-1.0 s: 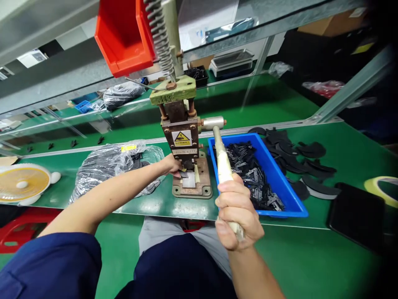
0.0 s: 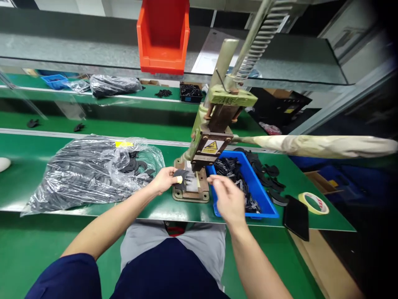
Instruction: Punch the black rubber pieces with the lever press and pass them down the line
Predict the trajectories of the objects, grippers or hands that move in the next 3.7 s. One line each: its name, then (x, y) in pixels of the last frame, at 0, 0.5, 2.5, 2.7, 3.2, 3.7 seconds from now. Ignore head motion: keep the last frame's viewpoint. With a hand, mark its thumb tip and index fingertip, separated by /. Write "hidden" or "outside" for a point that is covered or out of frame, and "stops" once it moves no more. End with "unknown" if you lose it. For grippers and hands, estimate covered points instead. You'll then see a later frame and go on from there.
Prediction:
curved black rubber piece: (183, 176) (185, 202) (111, 129) stops
small black plastic clip: hidden hidden hidden hidden (241, 179) (215, 219)
left hand: (185, 181)/(181, 176) (185, 202)/(189, 205) (140, 152)/(143, 150) (148, 170)/(152, 168) (180, 189)/(184, 188) (207, 219)/(211, 217)
right hand: (216, 179)/(213, 175) (185, 202)/(185, 210) (223, 182)/(224, 177) (221, 185)/(219, 183) (236, 182)/(232, 181) (213, 214)/(208, 218)

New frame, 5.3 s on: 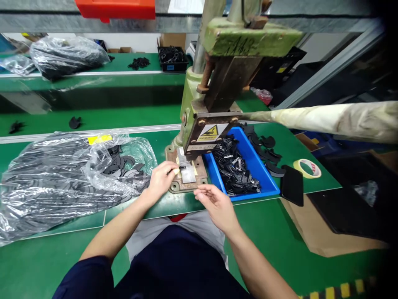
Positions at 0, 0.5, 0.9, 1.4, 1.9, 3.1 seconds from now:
tape-wrapped press lever: (326, 120) (326, 120) (289, 144) (254, 168) (258, 172) (259, 170)
curved black rubber piece: hidden hidden hidden hidden (134, 169) (166, 166)
left hand: (178, 171)/(180, 171) (176, 167)/(185, 165) (176, 169)/(185, 167) (136, 171)/(134, 169) (134, 169)/(134, 166) (167, 170)/(161, 165)
right hand: (197, 193)/(196, 187) (299, 175)/(295, 153) unknown

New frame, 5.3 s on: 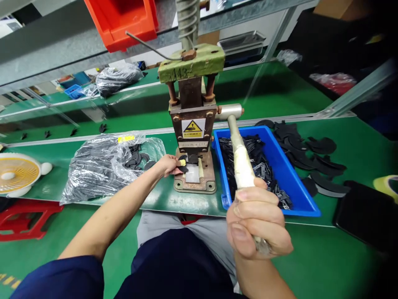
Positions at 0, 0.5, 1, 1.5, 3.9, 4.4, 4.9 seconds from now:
tape-wrapped press lever: (244, 170) (242, 168) (246, 166) (255, 169) (239, 169) (262, 155) (298, 134)
left hand: (184, 164)/(181, 163) (185, 166)/(180, 164) (178, 158)/(176, 159) (147, 170)/(148, 166) (186, 164)/(184, 158) (191, 165)/(189, 164) (184, 165)/(180, 161)
right hand: (232, 218)/(240, 227) (235, 219)/(240, 230) (233, 215)/(239, 228) (236, 217)/(249, 225) (228, 216)/(238, 223) unknown

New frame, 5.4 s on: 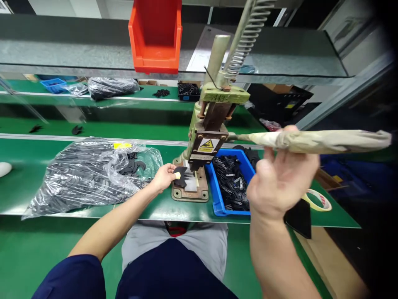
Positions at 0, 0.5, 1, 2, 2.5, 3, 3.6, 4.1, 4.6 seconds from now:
tape-wrapped press lever: (305, 141) (279, 143) stops
curved black rubber piece: (180, 177) (182, 197) (182, 206) (146, 145) hidden hidden (114, 129) stops
left hand: (184, 176)/(178, 171) (181, 195)/(185, 195) (180, 202)/(185, 201) (146, 151)/(148, 151) unknown
right hand: (260, 165)/(293, 141) (186, 200)/(183, 207) (185, 209)/(181, 215) (181, 208)/(179, 206) unknown

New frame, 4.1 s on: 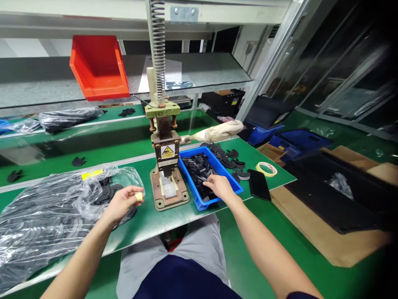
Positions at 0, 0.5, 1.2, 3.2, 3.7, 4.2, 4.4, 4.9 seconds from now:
tape-wrapped press lever: (215, 133) (215, 133) (215, 133) (190, 168) stops
small black plastic clip: (203, 180) (200, 186) (177, 221) (169, 184) stops
left hand: (145, 195)/(143, 191) (166, 204)/(169, 201) (167, 221)/(171, 222) (160, 189)/(167, 185) (101, 195)/(100, 195) (102, 179)/(90, 180) (115, 187)/(106, 183) (118, 197)/(116, 189)
right hand: (203, 183)/(206, 180) (197, 182)/(197, 189) (176, 222)/(175, 221) (212, 204)/(215, 205) unknown

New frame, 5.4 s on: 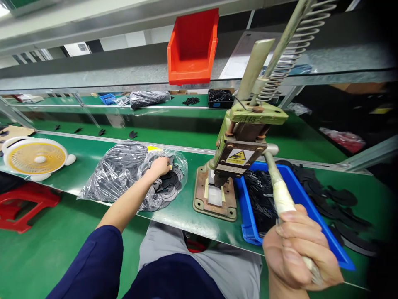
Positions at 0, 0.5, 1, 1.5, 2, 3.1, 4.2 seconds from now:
curved black rubber piece: hidden hidden (186, 182) (200, 188) (208, 185) (208, 185) (204, 183)
left hand: (170, 166)/(168, 166) (173, 171)/(178, 171) (181, 177)/(188, 178) (196, 184)/(199, 181) (211, 183)/(206, 177) (212, 185)/(209, 179) (201, 167)/(198, 165)
right hand: (285, 244)/(284, 250) (287, 244)/(284, 250) (284, 241)/(285, 249) (283, 242)/(285, 248) (285, 242)/(284, 248) (293, 246)/(291, 253) (282, 242)/(287, 251)

